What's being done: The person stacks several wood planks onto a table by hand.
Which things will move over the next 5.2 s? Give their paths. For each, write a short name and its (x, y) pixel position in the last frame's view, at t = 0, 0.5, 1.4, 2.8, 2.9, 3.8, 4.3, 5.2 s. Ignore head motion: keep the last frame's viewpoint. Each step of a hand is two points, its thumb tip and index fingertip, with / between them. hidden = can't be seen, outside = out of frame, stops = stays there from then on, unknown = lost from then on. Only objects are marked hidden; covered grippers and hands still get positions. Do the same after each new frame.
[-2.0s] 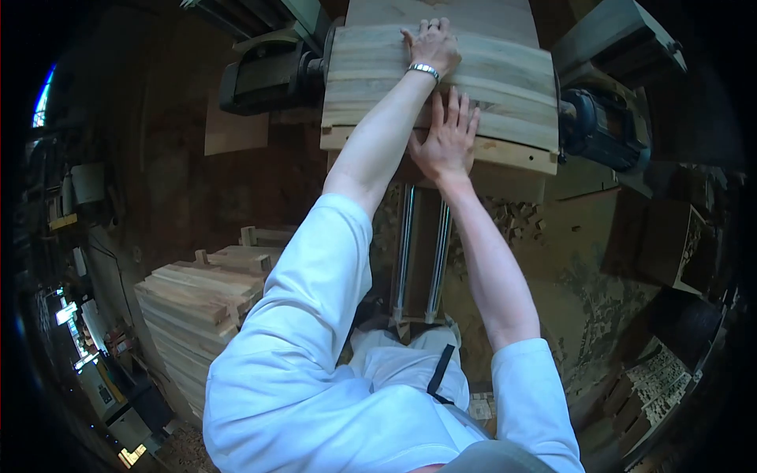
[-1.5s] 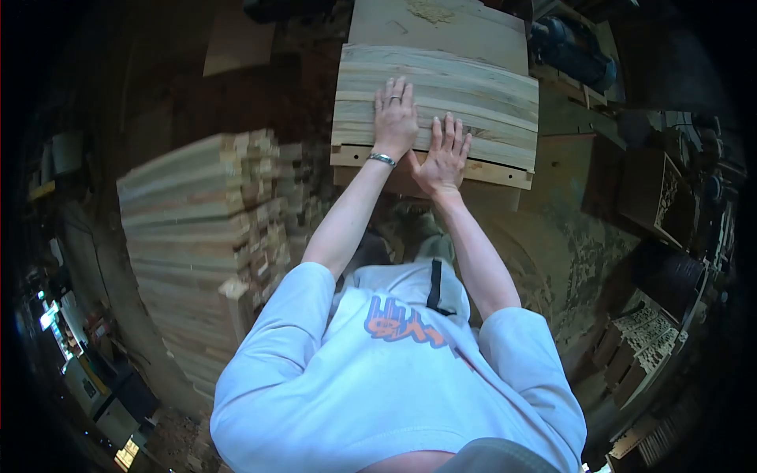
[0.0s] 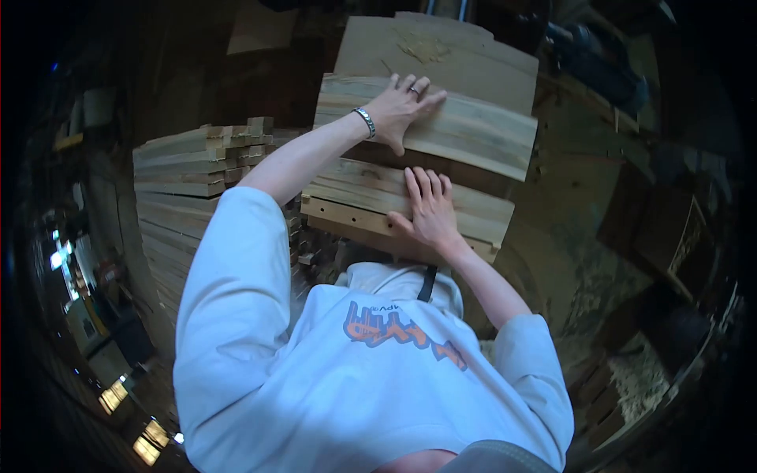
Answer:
bundle of wood planks: (426, 121) (370, 220) (396, 450) (395, 357) (401, 358) (401, 358) hidden hidden
bundle of wood planks: (408, 197) (403, 237) (365, 465) (383, 381) (382, 385) (349, 430) hidden hidden
bundle of wood planks: hidden hidden hidden hidden hidden (246, 405) (236, 395) (285, 428)
left hand: (393, 143)/(442, 92) (368, 235)/(375, 185) (418, 450)/(403, 448) (388, 348)/(398, 361) (390, 349)/(396, 361) (343, 419)/(338, 422) (256, 397)/(253, 400) (322, 433)/(299, 442)
right hand: (394, 214)/(412, 172) (418, 213)/(406, 176) (346, 408)/(352, 399) (383, 352)/(367, 347) (382, 356)/(368, 349) (325, 368)/(322, 361) (225, 349)/(206, 345) (272, 404)/(283, 414)

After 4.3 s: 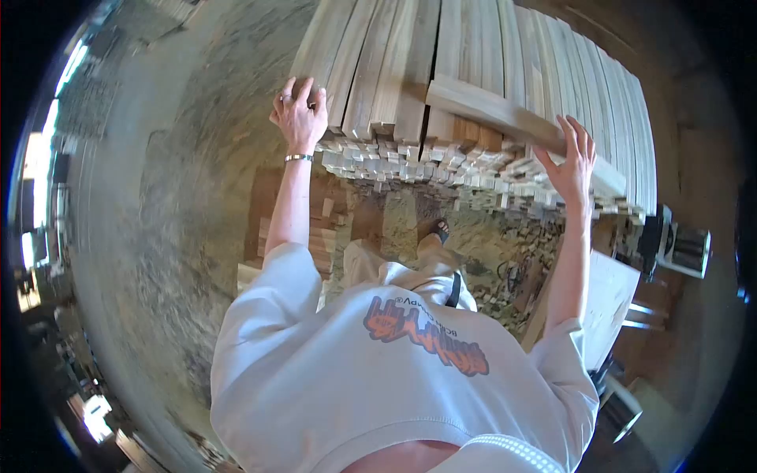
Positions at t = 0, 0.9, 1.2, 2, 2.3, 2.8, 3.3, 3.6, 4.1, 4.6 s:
bundle of wood planks: (331, 53) (293, 167) (307, 139) (634, 268) (622, 320) (590, 325) (581, 330) (563, 314) stops
bundle of wood planks: (378, 65) (378, 65) (377, 57) (373, 34) (381, 28) (670, 212) (601, 318) (589, 327) stops
left hand: (322, 94)/(309, 83) (306, 253)/(254, 197) (327, 270)/(270, 189) (388, 42)/(358, 22) (394, 28)/(370, 10) (646, 267)/(671, 214) (605, 331)/(619, 344) (610, 325)/(616, 325) (594, 245)/(590, 241) (600, 249)/(594, 246)
right hand: (539, 144)/(561, 125) (339, 138)/(288, 146) (375, 128)/(314, 108) (638, 280)/(634, 266) (617, 334)/(617, 320) (576, 325)/(600, 326) (570, 326)/(588, 331) (542, 379)/(535, 385) (539, 375)/(533, 369) (549, 373)/(538, 370)

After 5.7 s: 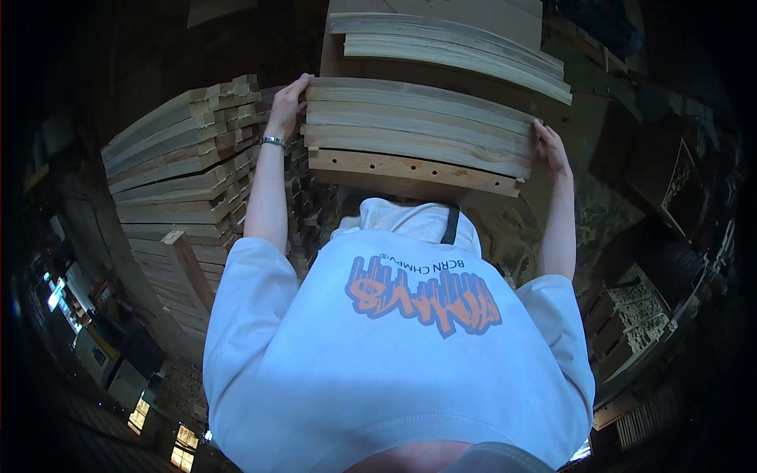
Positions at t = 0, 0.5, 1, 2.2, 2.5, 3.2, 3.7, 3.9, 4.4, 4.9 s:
sliding wooden saw table: (432, 71) (432, 71) (432, 71) (432, 71) (432, 71) (432, 71) (430, 57) (435, 41) outside outside
bundle of wood planks: (420, 122) (423, 123) (423, 123) (423, 123) (423, 123) (423, 123) (420, 128) (425, 108) outside outside
bundle of wood planks: (452, 45) (438, 48) (429, 73) (429, 71) (429, 65) (430, 61) (430, 65) (436, 52) outside outside
left hand: (304, 77)/(313, 77) (314, 48)/(316, 50) (308, 73)/(315, 70) (312, 35)/(318, 46) (315, 39)/(316, 43) (312, 49)/(316, 51) (448, 62)/(439, 39) (450, 44)/(439, 21) outside outside
right hand: (533, 121)/(528, 124) (548, 87)/(541, 89) (542, 101)/(533, 101) (553, 70)/(547, 74) (542, 78)/(538, 79) (542, 87)/(534, 86) (393, 143)/(419, 121) (399, 122)/(423, 101) outside outside

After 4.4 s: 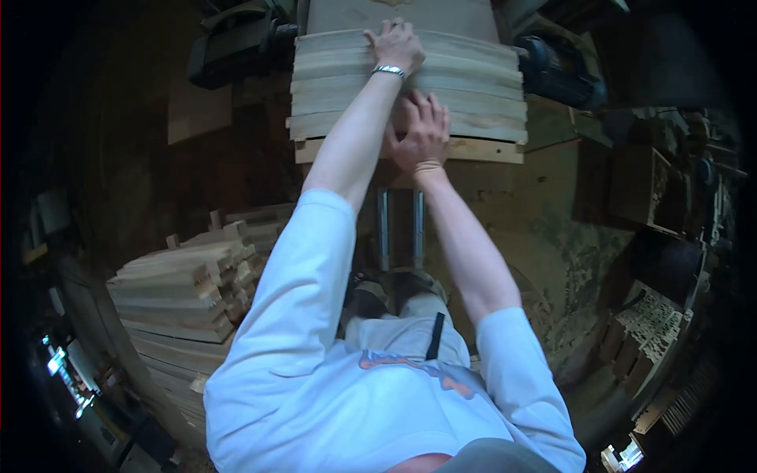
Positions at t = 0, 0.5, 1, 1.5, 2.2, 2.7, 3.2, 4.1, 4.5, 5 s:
sliding wooden saw table: (405, 65) (398, 42) (398, 23) (398, 29) (396, 175) stops
bundle of wood planks: (407, 112) (398, 65) (393, 28) (401, 41) (417, 286) (417, 286) (457, 276) (405, 450) (395, 416) (398, 397)
bundle of wood planks: (407, 59) (399, 24) outside (396, 13) (409, 195) (413, 207) (406, 294) outside (415, 416) (419, 398)
left hand: (414, 43)/(406, 32) (409, 5)/outside outside outside (427, 204)/(429, 171) (403, 242)/(433, 178) (421, 315)/(409, 238) (437, 471)/(423, 469) (410, 414)/(425, 415) (414, 390)/(427, 400)
right hand: (386, 124)/(405, 102) (385, 76)/(400, 54) (382, 40)/(404, 11) (376, 64)/(406, 32) (447, 226)/(487, 206) (437, 279)/(450, 245) (434, 285)/(418, 248) (397, 452)/(394, 447) (397, 413)/(389, 407) (402, 392)/(389, 390)

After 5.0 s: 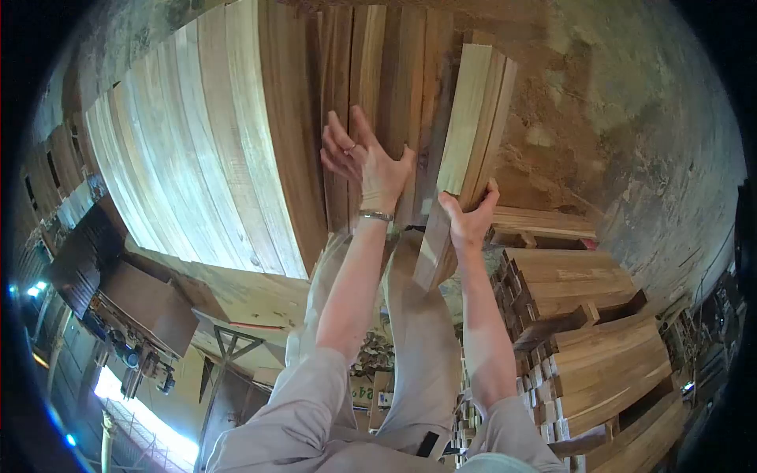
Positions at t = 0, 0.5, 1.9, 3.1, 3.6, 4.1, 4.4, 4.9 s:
bundle of wood planks: (467, 160) (420, 120) hidden hidden hidden hidden hidden hidden
bundle of wood planks: (384, 112) (349, 105) hidden hidden hidden hidden hidden hidden
bundle of wood planks: hidden hidden outside outside outside outside outside (373, 467)
left hand: (401, 147)/(350, 107) (377, 158)/(353, 121) outside outside outside outside unknown
right hand: (444, 195)/(483, 179) (398, 161)/(456, 137) outside outside outside outside outside (384, 468)/(384, 469)

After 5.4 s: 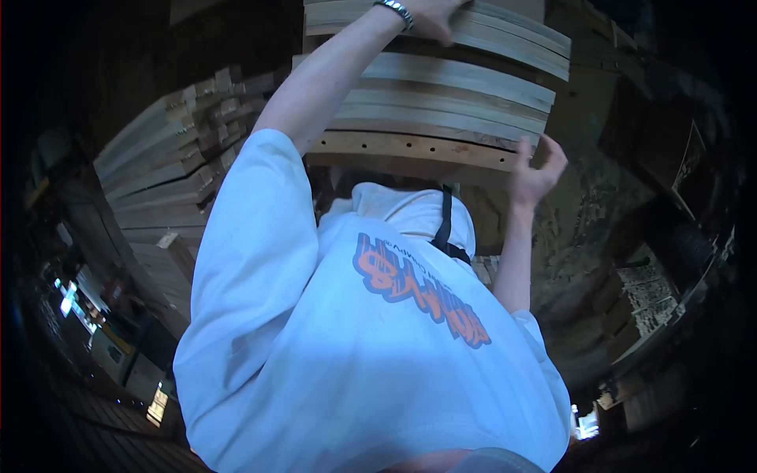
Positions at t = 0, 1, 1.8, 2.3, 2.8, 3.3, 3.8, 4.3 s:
bundle of wood planks: (432, 101) (410, 103) (412, 93) stops
bundle of wood planks: (444, 26) (436, 37) (436, 37) (436, 37) (425, 34) (428, 36) (423, 33) (423, 31)
left hand: (445, 37)/outside (292, 91)/(296, 85) (289, 69)/(293, 63) (287, 51)/(299, 51) (287, 54)/(294, 51) (288, 38)/(299, 37) (292, 27)/(297, 31) (287, 37)/(293, 36)
right hand: (516, 139)/(540, 135) (543, 129)/(535, 124) (544, 105)/(538, 105) (567, 87)/(557, 81) (547, 79)/(540, 78) (551, 70)/(539, 70) (560, 61)/(550, 58) (547, 68)/(541, 64)

